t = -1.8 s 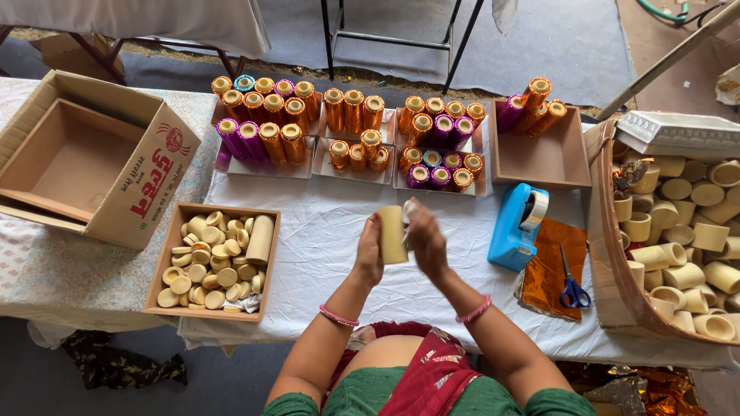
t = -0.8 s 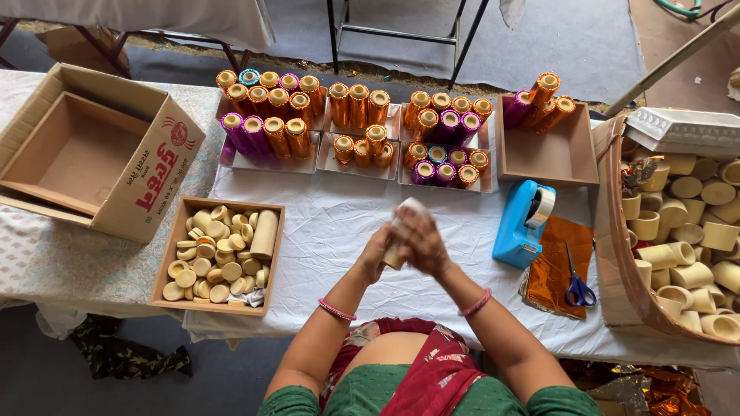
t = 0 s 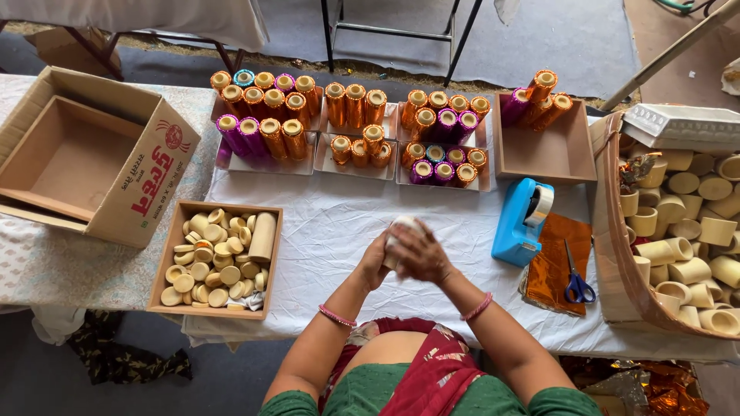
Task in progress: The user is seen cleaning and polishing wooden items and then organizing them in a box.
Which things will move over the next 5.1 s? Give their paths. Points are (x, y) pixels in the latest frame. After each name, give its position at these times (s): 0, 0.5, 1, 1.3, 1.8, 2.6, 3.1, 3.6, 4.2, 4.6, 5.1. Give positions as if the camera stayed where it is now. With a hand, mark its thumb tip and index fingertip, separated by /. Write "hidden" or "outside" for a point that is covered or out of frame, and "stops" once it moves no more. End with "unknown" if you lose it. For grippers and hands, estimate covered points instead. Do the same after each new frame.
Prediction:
pale wooden cylinder: (397, 245) (398, 248) (397, 249) (398, 252) (398, 254) (393, 231) (388, 229) (374, 225) (388, 223) (395, 227) (398, 230)
small white polishing cloth: (400, 230) (413, 218) (425, 208) (408, 217) (414, 235) (412, 207) (392, 234) (387, 242) (401, 220) (414, 231) (421, 242)
left hand: (387, 228)/(400, 225) (389, 228)/(404, 233) (389, 233)/(401, 233) (389, 234)/(402, 237) (394, 239)/(405, 243) (381, 213)/(392, 208) (375, 217)/(394, 215) (375, 217)/(372, 205) (403, 242)/(388, 213) (402, 239)/(393, 208) (405, 242)/(397, 211)
right hand: (393, 270)/(388, 245) (402, 246)/(401, 226) (417, 224)/(415, 211) (400, 243)/(395, 226) (410, 232)/(407, 221) (394, 236)/(391, 209) (375, 265)/(376, 231) (390, 251)/(387, 230) (404, 216)/(396, 207) (410, 218)/(405, 208) (412, 222)/(408, 214)

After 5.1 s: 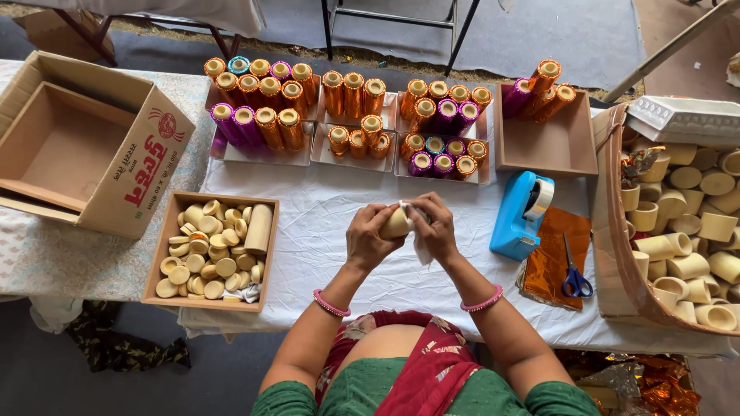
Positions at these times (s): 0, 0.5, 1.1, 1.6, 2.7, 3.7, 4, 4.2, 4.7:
right hand: (409, 215)/(405, 207) (411, 214)/(407, 206) (413, 221)/(407, 214) (410, 223)/(404, 214) (411, 219)/(408, 212) (413, 229)/(408, 224) (414, 221)/(409, 216) stops

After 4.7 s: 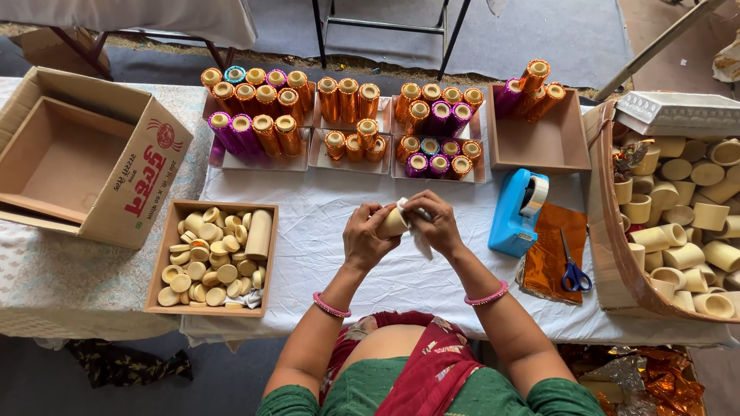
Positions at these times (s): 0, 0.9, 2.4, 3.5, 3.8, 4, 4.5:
right hand: (407, 217)/(403, 213) (406, 221)/(402, 217) (407, 220)/(403, 217) (403, 227)/(399, 223) (408, 233)/(402, 229) (406, 224)/(402, 218) (406, 228)/(401, 224)

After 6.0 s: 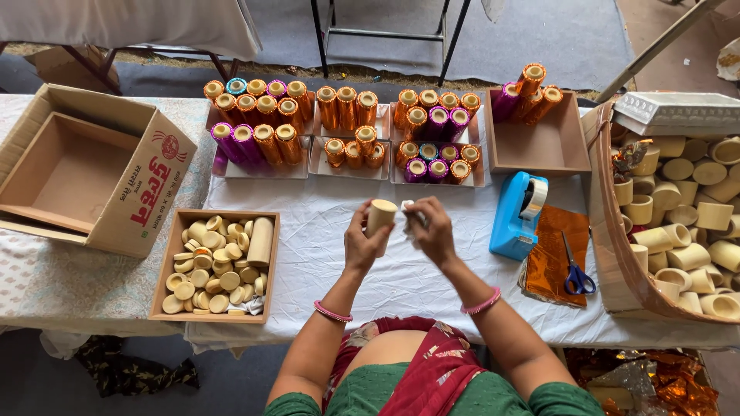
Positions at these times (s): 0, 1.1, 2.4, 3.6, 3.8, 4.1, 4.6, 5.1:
pale wooden cylinder: (379, 223) (392, 239) (404, 235) (389, 236) (394, 248) (397, 233) (399, 238) (394, 248)
small white polishing cloth: (410, 221) (396, 221) (389, 239) (393, 229) (404, 218) (391, 239) (389, 237) (402, 219)
left hand: (393, 225)/(379, 203) (386, 222)/(400, 215) (388, 223)/(402, 222) (380, 229)/(395, 232) (385, 229)/(400, 232) (383, 222)/(396, 223) (386, 230)/(401, 234) (386, 227)/(401, 234)
right hand: (407, 219)/(405, 212) (376, 243)/(375, 224) (383, 261)/(392, 247) (393, 247)/(395, 228) (394, 247)/(395, 230) (388, 255)/(388, 241) (386, 260)/(385, 246) (389, 253)/(390, 230)

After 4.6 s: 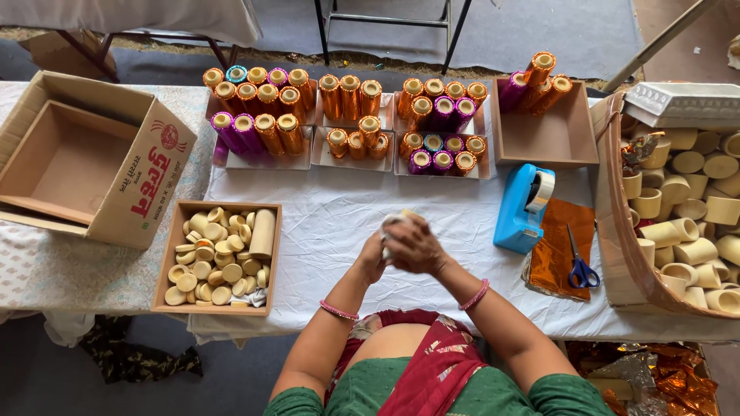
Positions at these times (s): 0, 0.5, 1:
small white polishing cloth: (391, 231) (404, 213) (405, 211)
right hand: (388, 254)/(387, 240) (392, 248)/(392, 225) (399, 234)/(399, 218)

